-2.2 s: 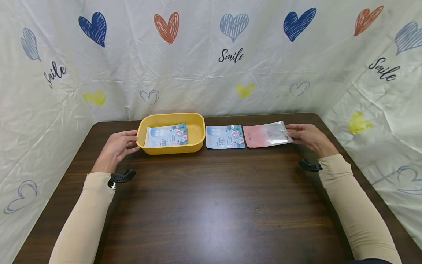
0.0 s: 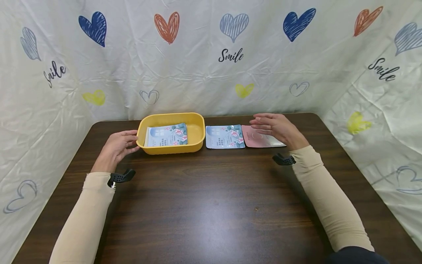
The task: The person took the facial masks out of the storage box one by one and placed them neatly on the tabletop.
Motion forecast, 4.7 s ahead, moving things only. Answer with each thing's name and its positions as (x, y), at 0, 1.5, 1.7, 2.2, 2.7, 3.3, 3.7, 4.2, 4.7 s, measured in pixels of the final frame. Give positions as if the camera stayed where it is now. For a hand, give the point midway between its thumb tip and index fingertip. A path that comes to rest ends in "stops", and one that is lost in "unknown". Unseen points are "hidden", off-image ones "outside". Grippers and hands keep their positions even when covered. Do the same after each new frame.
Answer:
right hand: (262, 118) (238, 116) (234, 116) (224, 118) (216, 118) (207, 118) (200, 119) (193, 120) (187, 120)

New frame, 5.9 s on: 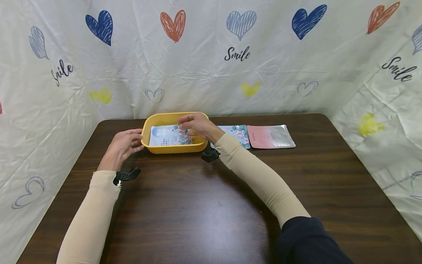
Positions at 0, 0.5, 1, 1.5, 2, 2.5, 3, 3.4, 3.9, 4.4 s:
blue floral facial mask packet: (172, 136) (169, 134) (167, 134) (166, 133) (166, 132) (169, 130) (177, 129) (183, 128) (189, 128) (199, 130)
right hand: (184, 124) (186, 120) (186, 122) (182, 128) (180, 128) (185, 125) (194, 121) (201, 122) (207, 123) (217, 124)

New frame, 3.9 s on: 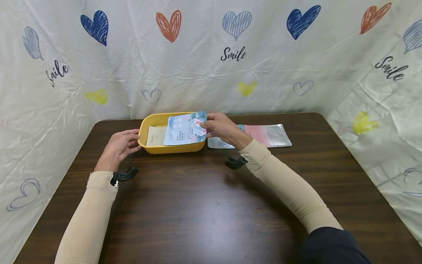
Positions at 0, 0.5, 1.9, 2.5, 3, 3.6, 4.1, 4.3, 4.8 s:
blue floral facial mask packet: (186, 128) (196, 129) (218, 136) (226, 140) (229, 147) (226, 159) (227, 163) stops
right hand: (204, 123) (214, 124) (237, 130) (246, 134) (249, 140) (246, 152) (248, 158) (250, 157) (254, 150)

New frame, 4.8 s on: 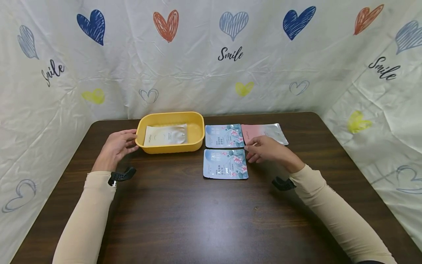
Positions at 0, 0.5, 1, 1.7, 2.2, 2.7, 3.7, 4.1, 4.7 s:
right hand: (251, 149) (241, 141) (229, 135) (216, 127) (206, 122) (198, 120) (187, 120) (184, 121) (181, 125)

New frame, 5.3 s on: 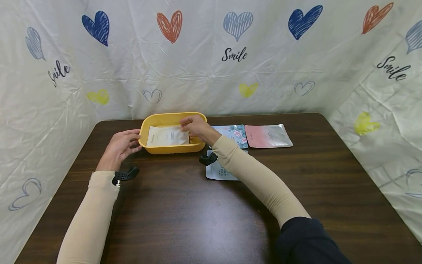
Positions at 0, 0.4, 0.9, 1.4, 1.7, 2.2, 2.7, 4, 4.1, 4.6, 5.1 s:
cream and silver facial mask packet: (168, 136) (168, 134) (167, 132) (170, 130) (178, 127) (193, 127) (212, 130) (256, 147) (260, 150) (277, 160) (280, 163)
right hand: (185, 126) (191, 124) (184, 128) (189, 124) (198, 121) (215, 123) (235, 125) (282, 142) (286, 144) (303, 155) (305, 152)

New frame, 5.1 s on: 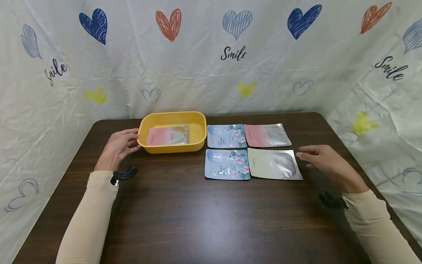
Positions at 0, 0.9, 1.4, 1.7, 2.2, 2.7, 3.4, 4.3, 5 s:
right hand: (303, 151) (250, 130) (222, 118) (208, 117) (196, 119) (187, 121) (186, 124) (183, 131) (189, 122)

